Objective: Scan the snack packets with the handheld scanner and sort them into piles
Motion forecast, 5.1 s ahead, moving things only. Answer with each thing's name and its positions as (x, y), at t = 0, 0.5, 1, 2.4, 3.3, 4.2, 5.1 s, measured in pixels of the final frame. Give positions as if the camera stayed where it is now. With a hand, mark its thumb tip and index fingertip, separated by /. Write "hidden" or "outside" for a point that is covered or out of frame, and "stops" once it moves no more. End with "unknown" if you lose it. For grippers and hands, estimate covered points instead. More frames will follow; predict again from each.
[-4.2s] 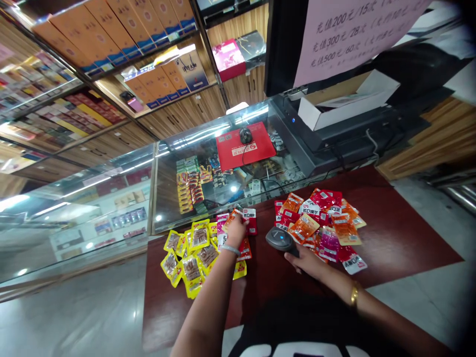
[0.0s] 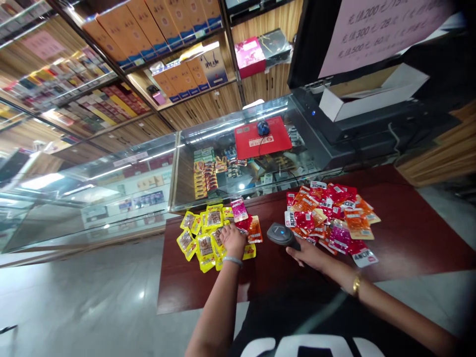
handheld barcode scanner: (282, 235) (282, 234) (287, 228) (283, 225) (284, 226) (286, 230) (285, 239)
red snack packet: (244, 226) (257, 227) (274, 216) (274, 209) stops
orange snack packet: (254, 230) (254, 230) (254, 230) (284, 214) (297, 214) (297, 214) hidden
magenta snack packet: (239, 209) (239, 209) (239, 209) (239, 209) (261, 207) (286, 202) (286, 202)
red snack packet: hidden hidden hidden (249, 219) hidden (259, 218) (295, 219)
left hand: (245, 232)/(234, 228) (259, 236)/(255, 232) (275, 230)/(273, 221) (266, 222)/(265, 220) (256, 212)/(255, 210) (255, 225)/(249, 218) (244, 247)/(236, 237)
right hand: (285, 248)/(285, 246) (285, 247)/(284, 242) (290, 240)/(290, 239) (287, 237)/(285, 235) (286, 237)/(285, 236) (288, 242)/(287, 238) (289, 253)/(290, 252)

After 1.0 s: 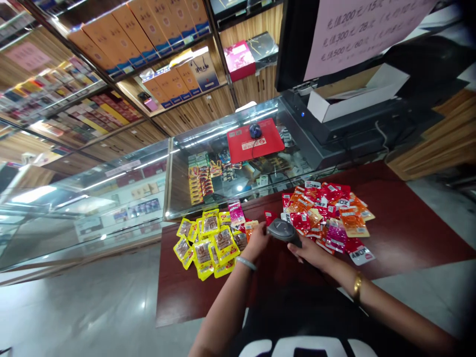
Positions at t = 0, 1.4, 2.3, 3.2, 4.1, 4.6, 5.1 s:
handheld barcode scanner: (283, 231) (279, 228) (280, 229) (282, 233) (281, 242) (276, 250) (282, 243)
orange snack packet: (251, 228) (280, 216) (292, 216) (292, 216) hidden hidden hidden
magenta snack packet: (237, 214) (237, 214) (256, 212) (279, 206) stops
red snack packet: hidden (245, 223) hidden (254, 222) (289, 220) stops
yellow snack packet: hidden hidden hidden hidden (242, 248) (246, 246) (252, 236)
left hand: (271, 233)/(269, 224) (263, 226)/(261, 223) (252, 215)/(251, 213) (252, 228)/(246, 222) (242, 252)/(233, 242) (246, 254)/(238, 248) (252, 240)/(248, 238)
right hand: (286, 243)/(287, 242) (282, 240)/(281, 238) (281, 241)/(281, 239) (284, 245)/(284, 241) (285, 257)/(287, 255) (280, 266)/(280, 257) (286, 259)/(288, 255)

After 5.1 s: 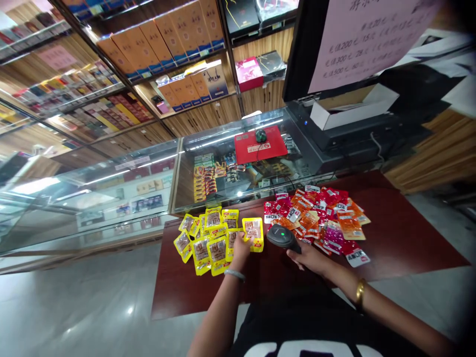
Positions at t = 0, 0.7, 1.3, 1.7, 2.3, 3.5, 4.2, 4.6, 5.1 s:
handheld barcode scanner: (282, 237) (275, 241) (275, 238) (269, 243) (270, 242) (265, 245) (274, 233) (270, 234) (266, 240)
yellow snack packet: (253, 234) (277, 212) stops
yellow snack packet: (234, 241) (244, 245) (264, 234) (259, 245) stops
yellow snack packet: (218, 254) (218, 254) (218, 254) (220, 255) (245, 244) (263, 225) stops
yellow snack packet: (202, 254) (202, 254) (202, 254) (202, 254) (202, 254) hidden (235, 231) (240, 235) (241, 226)
left hand: (253, 237)/(249, 235) (241, 248)/(235, 245) (255, 237)/(250, 237) (224, 261)/(211, 262) (253, 248)/(251, 247) unknown
right hand: (286, 250)/(287, 250) (279, 253)/(280, 251) (279, 250)/(280, 249) (273, 257)/(272, 253) (274, 256)/(272, 250) (268, 259)/(266, 253) (276, 246)/(277, 243) (273, 246)/(273, 243) (270, 253)/(269, 248)

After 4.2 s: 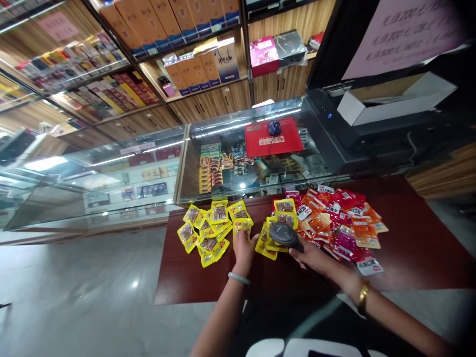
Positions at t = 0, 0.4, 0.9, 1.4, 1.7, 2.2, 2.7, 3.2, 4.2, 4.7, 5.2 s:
handheld barcode scanner: (284, 235) (280, 235) (276, 241) (276, 237) (276, 235) (278, 236) (290, 234) (277, 246) (258, 239) (257, 239) (258, 229)
yellow snack packet: (242, 229) (246, 232) (249, 224) (282, 216) (282, 216) (282, 216) hidden hidden hidden hidden hidden
yellow snack packet: (239, 212) (239, 212) (239, 212) (239, 212) (243, 215) (251, 215) (261, 209) (278, 204) stops
yellow snack packet: (219, 212) (219, 212) (219, 212) (219, 212) (219, 212) (219, 212) (219, 212) (217, 214) (247, 212) (249, 208) (249, 208)
yellow snack packet: hidden hidden hidden hidden hidden (219, 225) (219, 225) (219, 225) (219, 225) (213, 216) (223, 219)
left hand: (257, 236)/(249, 230) (248, 236)/(246, 237) (246, 226)/(248, 228) (249, 220)/(244, 220) (244, 226)/(236, 224) (251, 224)/(249, 221) (267, 224)/(266, 218) (218, 218)/(210, 217) (246, 218)/(249, 216) (217, 220)/(209, 222) unknown
right hand: (288, 249)/(286, 244) (284, 249)/(281, 244) (281, 256)/(277, 249) (281, 251)/(278, 246) (281, 249)/(278, 245) (283, 251)/(282, 248) (299, 250)/(293, 248) (282, 263)/(283, 261) (256, 254)/(259, 247) (256, 254)/(259, 247) (255, 241)/(259, 238)

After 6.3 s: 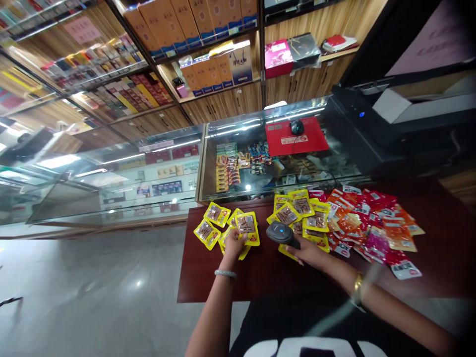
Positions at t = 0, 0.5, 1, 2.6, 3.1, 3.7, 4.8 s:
yellow snack packet: (247, 228) (274, 223) (281, 224) hidden hidden hidden hidden
yellow snack packet: (235, 219) (235, 219) (244, 221) (289, 214) hidden hidden hidden
yellow snack packet: (226, 240) (226, 240) (226, 240) (268, 223) (294, 223) (294, 223) hidden
yellow snack packet: hidden hidden hidden (233, 239) (237, 242) (259, 229) (287, 219)
yellow snack packet: hidden hidden hidden (230, 249) (230, 249) (230, 249) (258, 234)
left hand: (248, 233)/(240, 234) (268, 234)/(264, 232) (246, 223)/(234, 224) (269, 226)/(268, 228) (236, 245)/(222, 246) (256, 235)/(250, 234) (261, 239)/(253, 238)

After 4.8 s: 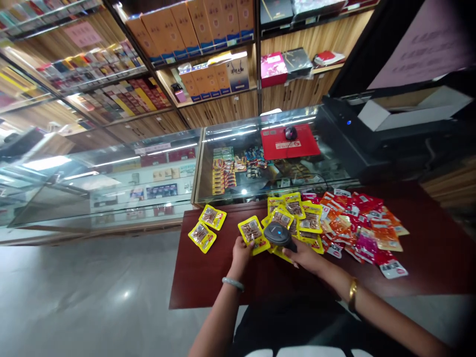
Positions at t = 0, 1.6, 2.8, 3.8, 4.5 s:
handheld barcode scanner: (278, 235) (274, 232) (281, 232) (314, 235) (314, 238)
yellow snack packet: (253, 234) (282, 214) (282, 214) hidden hidden
yellow snack packet: (202, 236) hidden (290, 222) hidden hidden
yellow snack packet: (213, 217) (213, 217) hidden (285, 217) (288, 217)
right hand: (281, 249)/(280, 245) (277, 244)/(275, 240) (284, 244)/(284, 244) (316, 248)/(316, 252) (317, 253)/(314, 252)

